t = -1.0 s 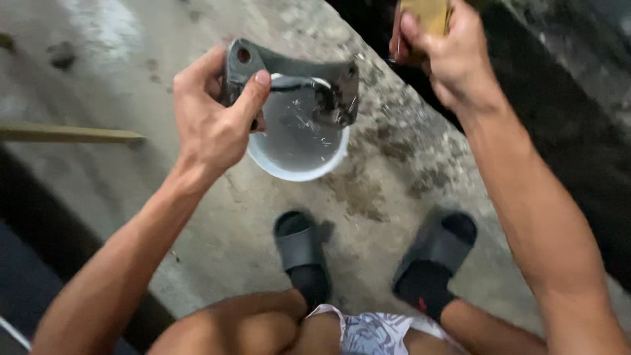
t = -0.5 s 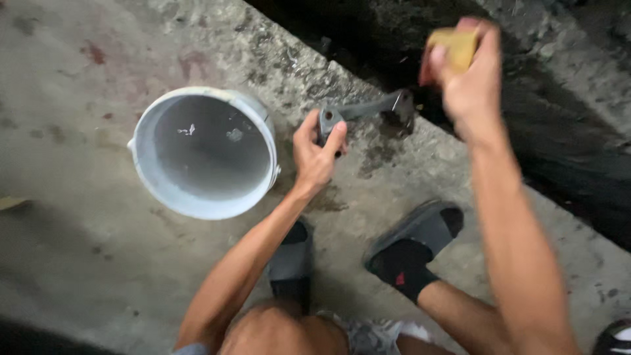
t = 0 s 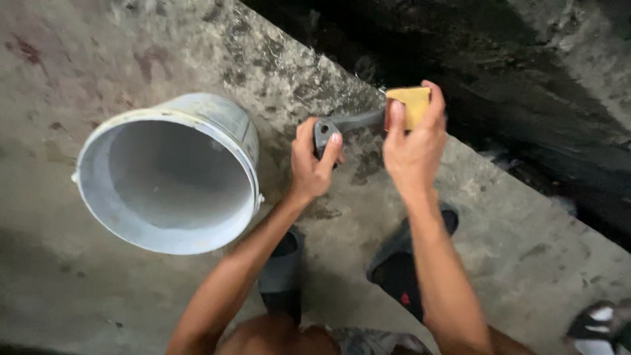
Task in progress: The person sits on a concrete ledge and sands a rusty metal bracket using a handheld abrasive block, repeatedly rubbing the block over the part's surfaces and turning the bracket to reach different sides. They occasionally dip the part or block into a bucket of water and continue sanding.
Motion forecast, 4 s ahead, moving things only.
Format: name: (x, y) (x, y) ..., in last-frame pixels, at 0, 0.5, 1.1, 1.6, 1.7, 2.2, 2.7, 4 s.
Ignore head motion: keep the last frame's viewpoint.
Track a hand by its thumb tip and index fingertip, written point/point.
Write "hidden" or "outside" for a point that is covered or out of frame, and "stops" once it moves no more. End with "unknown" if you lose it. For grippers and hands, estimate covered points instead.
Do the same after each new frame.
gray metal bracket: (357, 121) (351, 117) (365, 118) (371, 120) (373, 118) (365, 121) (364, 114) (373, 142)
yellow and reddish-brown folded sandpaper block: (407, 106) (387, 100) (356, 120) (435, 98) (424, 101) (487, 94) (456, 94) (434, 134)
left hand: (337, 136)/(333, 136) (334, 122)/(329, 121) (336, 120)/(326, 107) (339, 125)/(335, 130) (339, 128)/(331, 126) (334, 127)/(329, 130) (328, 122)/(331, 132) (355, 171)/(346, 162)
right hand: (394, 106)/(424, 83) (369, 106)/(394, 82) (367, 110)/(391, 84) (409, 96)/(446, 77) (405, 97)/(435, 79) (471, 77)/(490, 67) (442, 100)/(457, 72) (447, 130)/(443, 116)

